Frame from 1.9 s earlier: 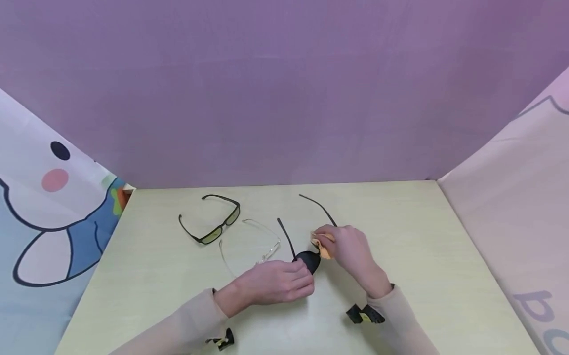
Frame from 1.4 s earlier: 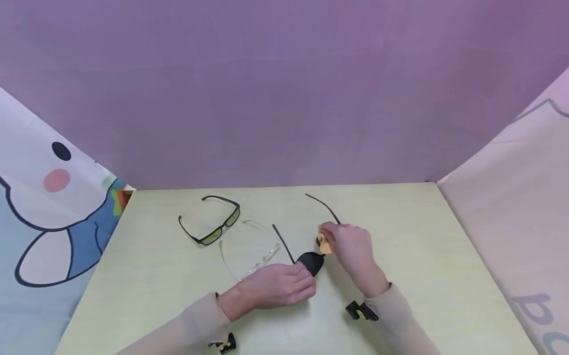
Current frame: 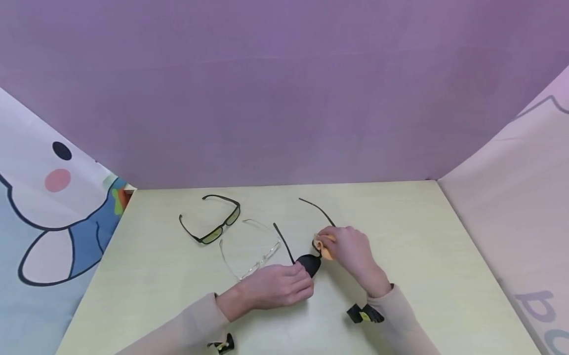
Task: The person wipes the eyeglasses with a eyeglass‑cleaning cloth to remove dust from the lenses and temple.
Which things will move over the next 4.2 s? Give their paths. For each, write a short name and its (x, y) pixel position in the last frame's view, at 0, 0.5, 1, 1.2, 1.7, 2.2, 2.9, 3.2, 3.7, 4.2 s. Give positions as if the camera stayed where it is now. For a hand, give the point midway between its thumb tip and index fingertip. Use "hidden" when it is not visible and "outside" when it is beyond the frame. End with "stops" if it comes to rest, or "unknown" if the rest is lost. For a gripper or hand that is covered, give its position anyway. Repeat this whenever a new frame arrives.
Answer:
black sunglasses: (318, 255) (319, 256) (317, 253) (318, 256) (316, 254) (316, 254) (318, 248) (311, 231) (305, 214) (300, 203)
orange cleaning cloth: (325, 248) (325, 251) (323, 248) (324, 251) (323, 254) (327, 254) (338, 241) (341, 238) (325, 238) (303, 258)
left hand: (304, 283) (302, 277) (299, 279) (299, 281) (300, 279) (300, 280) (303, 273) (299, 260) (294, 249) (293, 243)
right hand: (317, 238) (319, 241) (320, 233) (319, 238) (319, 242) (321, 241) (337, 230) (344, 227) (331, 233) (309, 244)

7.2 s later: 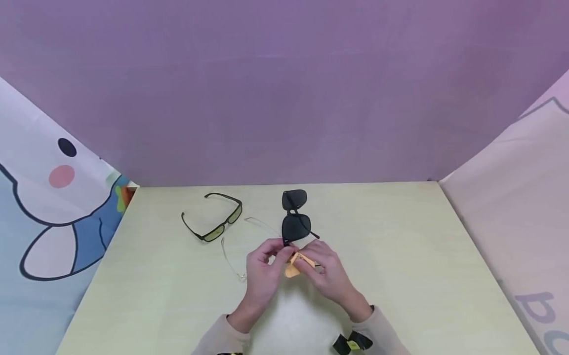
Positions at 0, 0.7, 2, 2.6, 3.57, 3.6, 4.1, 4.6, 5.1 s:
black sunglasses: (293, 212) (300, 216) (281, 210) (286, 220) (316, 245) (315, 244) (317, 244) (315, 243) (312, 238)
orange cleaning cloth: (298, 264) (300, 268) (303, 265) (329, 239) (322, 242) stops
left hand: (290, 247) (293, 250) (277, 250) (279, 259) (299, 285) (299, 284) (300, 283) (297, 279) (295, 277)
right hand: (290, 261) (294, 264) (297, 261) (325, 236) (318, 232) (318, 232) (323, 233) (322, 233) (320, 239)

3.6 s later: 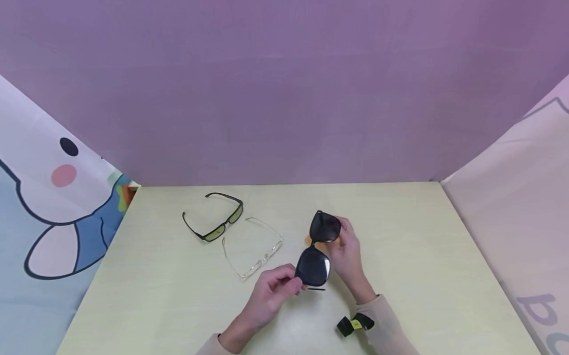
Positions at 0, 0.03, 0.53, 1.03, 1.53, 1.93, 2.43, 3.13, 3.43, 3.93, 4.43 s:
black sunglasses: (317, 246) (316, 245) (318, 244) (315, 243) (313, 238) (313, 238) (311, 237) (325, 251) (322, 252) (319, 244) (328, 254)
orange cleaning cloth: (323, 243) (322, 243) (324, 244) (321, 244) (324, 245) (323, 246) (323, 245) (319, 230) (315, 237) (323, 246) (321, 231)
right hand: (319, 233) (319, 233) (324, 233) (323, 234) (321, 239) (321, 239) (322, 240) (328, 226) (324, 232) (325, 238) (331, 227)

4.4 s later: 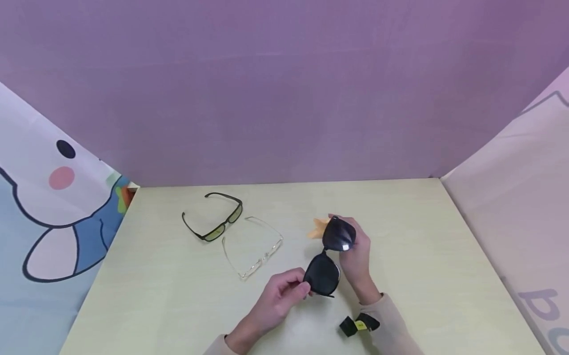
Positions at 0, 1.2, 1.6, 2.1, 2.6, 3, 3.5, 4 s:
black sunglasses: (328, 252) (323, 243) (322, 229) (335, 221) (328, 224) (325, 227) stops
orange cleaning cloth: (320, 230) (320, 245) (338, 254) (344, 264) (353, 263) (352, 265) (355, 258) (355, 254)
left hand: (307, 292) (306, 283) (305, 267) (307, 238) (304, 230) (301, 231) (304, 226) (295, 238)
right hand: (331, 226) (322, 245) (335, 248) (344, 256) (354, 255) (352, 257) (360, 249) (359, 252)

